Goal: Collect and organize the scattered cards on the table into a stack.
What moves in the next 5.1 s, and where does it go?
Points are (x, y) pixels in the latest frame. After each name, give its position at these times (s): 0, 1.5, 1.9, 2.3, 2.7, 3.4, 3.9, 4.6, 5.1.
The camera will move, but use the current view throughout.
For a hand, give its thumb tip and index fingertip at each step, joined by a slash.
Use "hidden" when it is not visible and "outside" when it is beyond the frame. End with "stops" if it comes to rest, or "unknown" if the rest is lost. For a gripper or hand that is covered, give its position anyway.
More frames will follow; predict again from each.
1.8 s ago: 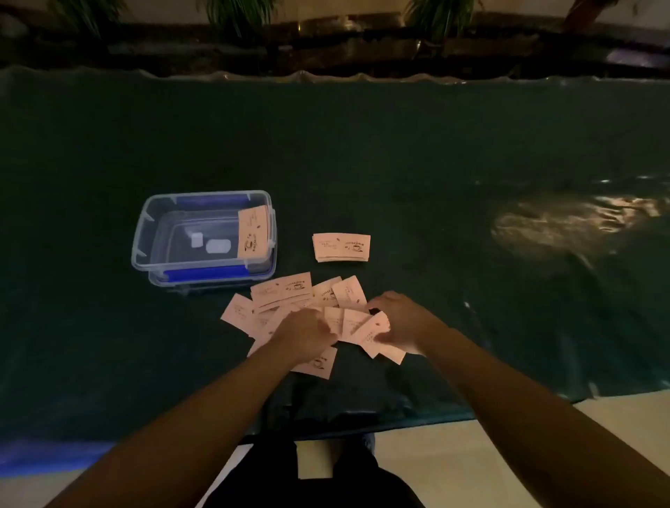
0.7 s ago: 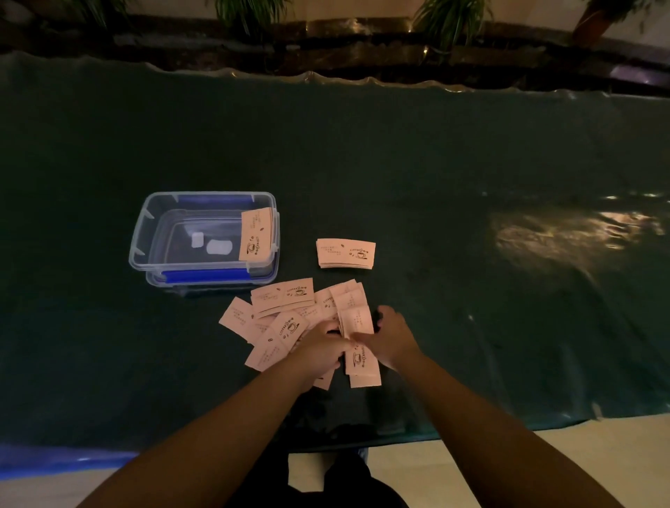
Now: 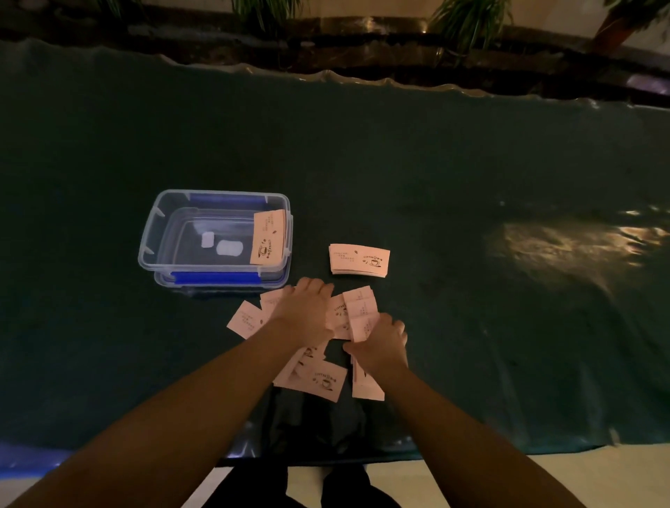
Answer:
bunch of pink cards: (337, 337) (329, 339) (332, 342) (336, 345) (346, 341) (342, 333) (304, 338) (300, 347) (299, 349)
left hand: (331, 333)/(331, 289) (311, 340)/(313, 321) (320, 338)/(320, 335) (293, 343)/(290, 305) (274, 354)/(288, 283) (264, 360)/(286, 312) (258, 356)/(229, 315) (270, 345)/(245, 328) (288, 375)/(281, 348)
right hand: (345, 344)/(381, 317) (332, 326)/(349, 318) (331, 322)/(353, 318) (336, 321)/(349, 321) (345, 316)/(358, 316) (338, 303)/(344, 305) (291, 316)/(298, 312) (276, 334)/(296, 317) (270, 337)/(299, 329)

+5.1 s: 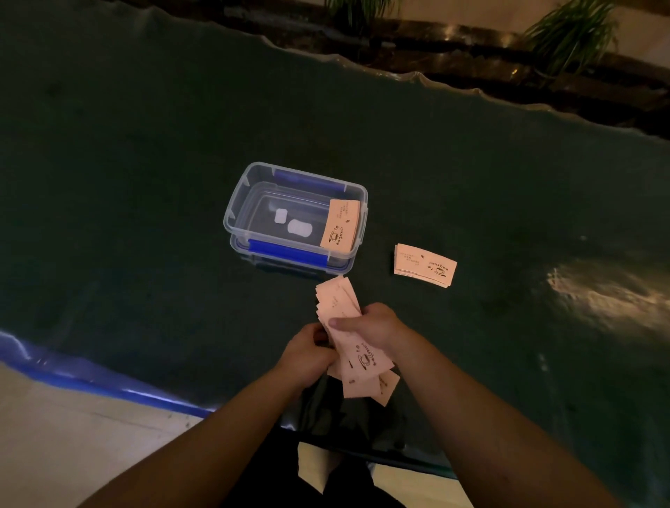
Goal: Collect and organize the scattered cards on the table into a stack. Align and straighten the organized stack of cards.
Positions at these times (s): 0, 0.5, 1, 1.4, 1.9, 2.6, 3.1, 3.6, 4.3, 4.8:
bunch of pink cards: (353, 339) (373, 344) (387, 363) (378, 364) (374, 338) (393, 304) (423, 257) (441, 254) (430, 255) (432, 259)
left hand: (341, 361)/(335, 334) (344, 381)/(338, 342) (351, 358)/(348, 368) (369, 349)/(365, 355) (386, 328)/(374, 322) (396, 326)/(395, 286) (437, 276)/(422, 253) (436, 241)/(415, 232) (418, 244)/(405, 244) (421, 249)/(403, 248)
right hand: (328, 321)/(352, 320) (355, 324)/(369, 320) (371, 346)/(383, 338) (365, 335)/(384, 335) (384, 322)/(380, 310) (397, 312)/(400, 286) (440, 284)/(445, 269) (460, 266)/(460, 259) (439, 252)/(443, 262) (443, 259)/(441, 267)

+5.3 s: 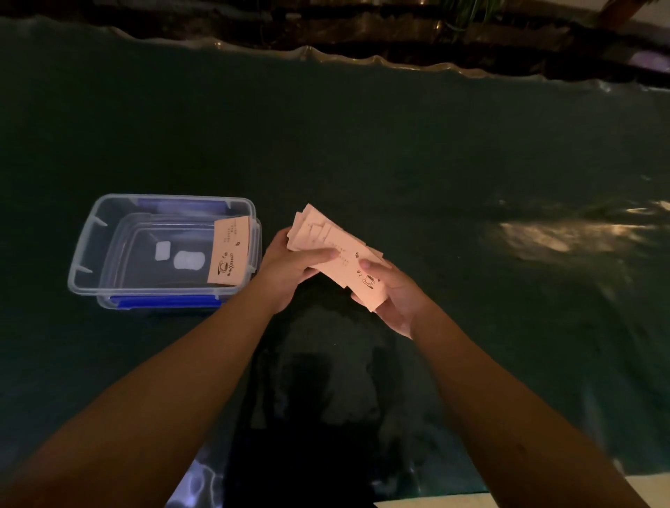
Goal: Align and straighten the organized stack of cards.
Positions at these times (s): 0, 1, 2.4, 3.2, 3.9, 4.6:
bunch of pink cards: (337, 256) (342, 285) (329, 291) (323, 300) (326, 294) (310, 292)
left hand: (333, 256)/(311, 230) (343, 318)/(340, 261) (352, 330)/(322, 251) (346, 329)/(322, 264) (345, 316)/(330, 271) (324, 322)/(312, 266)
right hand: (356, 268)/(349, 257) (329, 323)/(337, 268) (338, 273)/(343, 252) (313, 285)/(325, 268) (320, 280)/(332, 262) (307, 334)/(326, 268)

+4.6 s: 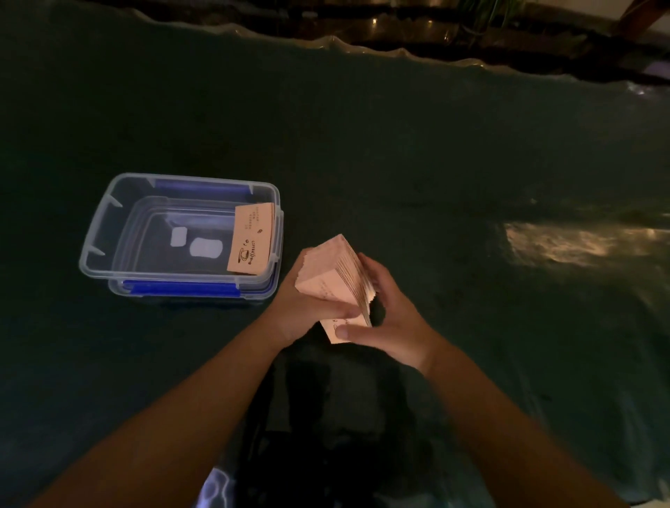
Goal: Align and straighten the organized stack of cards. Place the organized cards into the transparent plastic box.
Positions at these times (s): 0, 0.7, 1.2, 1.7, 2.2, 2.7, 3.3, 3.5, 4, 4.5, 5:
bunch of pink cards: (337, 285) (359, 301) (358, 304) (358, 305) (359, 301) (362, 303) (364, 298) (346, 269) (209, 200) (168, 197) (183, 229)
left hand: (353, 318)/(338, 258) (349, 337)/(339, 267) (335, 276)/(337, 259) (332, 268)/(340, 252) (329, 264)/(351, 255) (330, 268)/(346, 273) (330, 253)/(347, 258) (295, 221)/(318, 228) (214, 210)/(216, 190) (150, 177)/(175, 185) (176, 210)/(190, 220)
right hand: (336, 330)/(354, 260) (367, 338)/(393, 269) (392, 291)/(391, 282) (397, 278)/(388, 272) (400, 280)/(395, 265) (373, 296)/(387, 272) (365, 337)/(382, 275) (344, 310)/(366, 246) (196, 228)/(243, 204) (169, 184)/(182, 183) (189, 211)/(183, 228)

